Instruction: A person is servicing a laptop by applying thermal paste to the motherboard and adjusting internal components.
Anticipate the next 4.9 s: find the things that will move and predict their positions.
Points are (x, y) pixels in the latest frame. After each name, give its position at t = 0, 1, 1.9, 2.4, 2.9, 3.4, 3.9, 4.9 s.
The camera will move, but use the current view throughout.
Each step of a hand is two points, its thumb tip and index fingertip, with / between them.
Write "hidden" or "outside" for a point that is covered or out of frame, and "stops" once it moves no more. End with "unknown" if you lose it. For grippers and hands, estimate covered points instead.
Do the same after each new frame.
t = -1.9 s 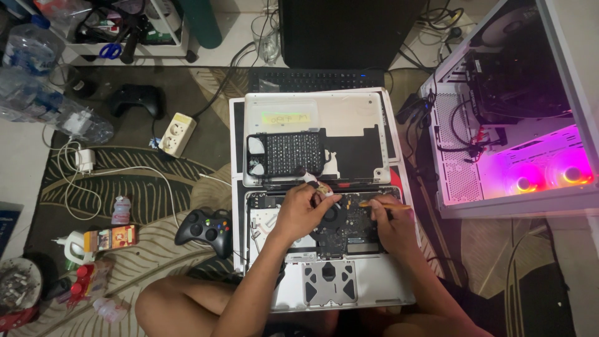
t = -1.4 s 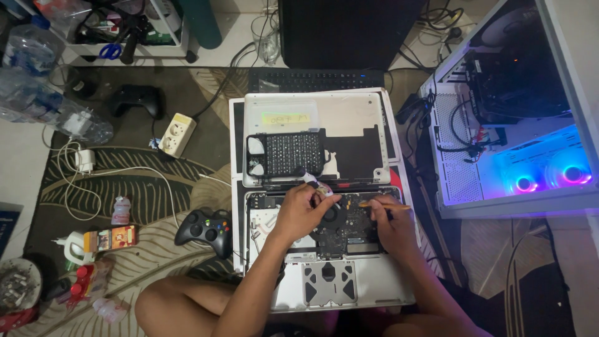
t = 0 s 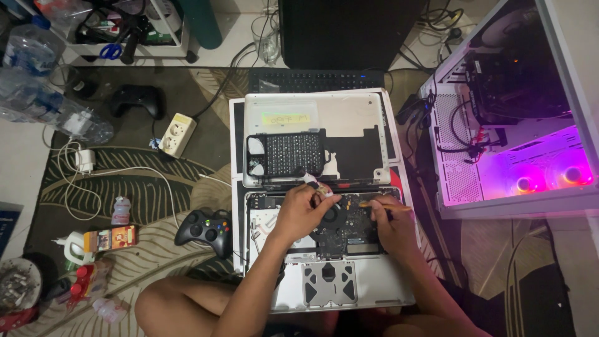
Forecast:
small brush with orange handle: (385, 206) (390, 204) (406, 207) (414, 225) (403, 215) (406, 207) (402, 213) (403, 214)
thermal paste tube: (318, 184) (313, 184) (327, 186) (328, 187) stops
left hand: (336, 202)/(329, 198) (332, 197)/(318, 211) (350, 200)/(331, 213) (343, 200)/(338, 202) (348, 201)/(330, 219) (346, 204)/(328, 219) (350, 203)/(331, 218) (343, 206)/(329, 219)
right hand: (374, 202)/(369, 209) (381, 199)/(378, 214) (396, 202)/(390, 206) (403, 223)/(395, 214) (389, 206)/(387, 215) (396, 201)/(395, 214) (394, 204)/(390, 213) (391, 205)/(386, 217)

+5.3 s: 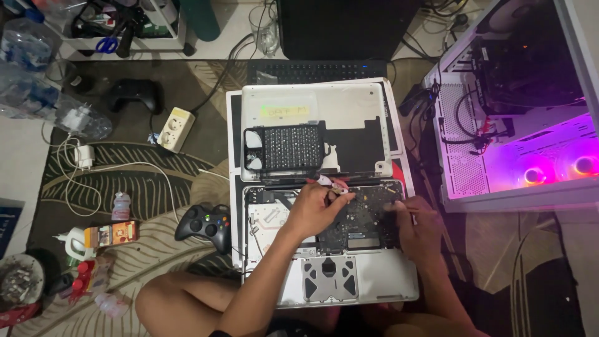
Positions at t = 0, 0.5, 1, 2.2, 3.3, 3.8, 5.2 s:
thermal paste tube: (331, 184) (331, 185) (331, 186) (331, 184) (283, 210) outside outside
left hand: (353, 201)/(332, 216) (352, 198)/(335, 213) (352, 196)/(335, 215) (350, 201)/(332, 216) (326, 196)/(325, 189) (340, 332)/outside (303, 328)/outside
right hand: (395, 202)/(395, 216) (394, 201)/(392, 215) (401, 196)/(395, 210) (398, 198)/(392, 208) (395, 201)/(390, 207) stops

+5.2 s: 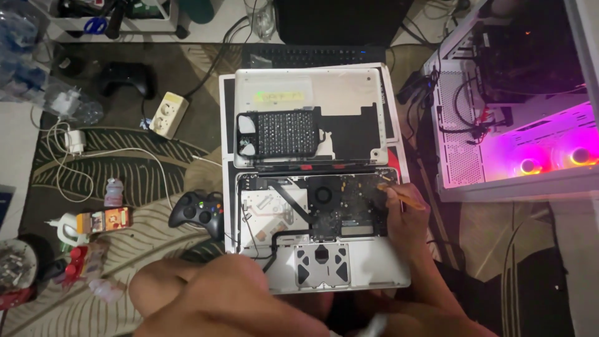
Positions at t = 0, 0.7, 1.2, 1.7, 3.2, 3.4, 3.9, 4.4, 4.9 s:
small brush with orange handle: (402, 197) (398, 198) (402, 196) (404, 197) (375, 198) (376, 197) (378, 198) (402, 195) (415, 195)
thermal paste tube: (373, 327) (381, 322) (392, 327) (254, 273) (329, 172) stops
left hand: (292, 312)/outside (267, 301)/(277, 310) (279, 289)/(295, 312) (344, 232)/(301, 214) (343, 186)/(345, 180) stops
right hand: (389, 195)/(386, 193) (387, 197)/(383, 194) (389, 195)/(387, 195) (390, 194)/(385, 194) (361, 194)/(360, 202) (362, 192)/(361, 201) (364, 193)/(362, 203) (392, 185)/(386, 197) (408, 184)/(395, 193)

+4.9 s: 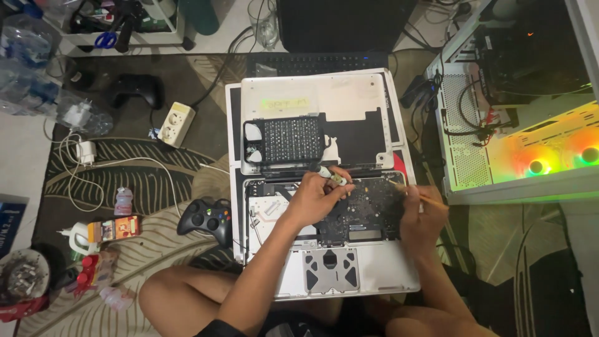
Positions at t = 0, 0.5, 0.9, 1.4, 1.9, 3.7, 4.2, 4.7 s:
small brush with orange handle: (420, 197) (418, 198) (404, 202) (390, 218) (375, 223) (368, 236) stops
right hand: (413, 185)/(400, 195) (412, 186)/(403, 198) (392, 193)/(388, 205) (373, 214)/(374, 213) (356, 267)/(362, 212) unknown

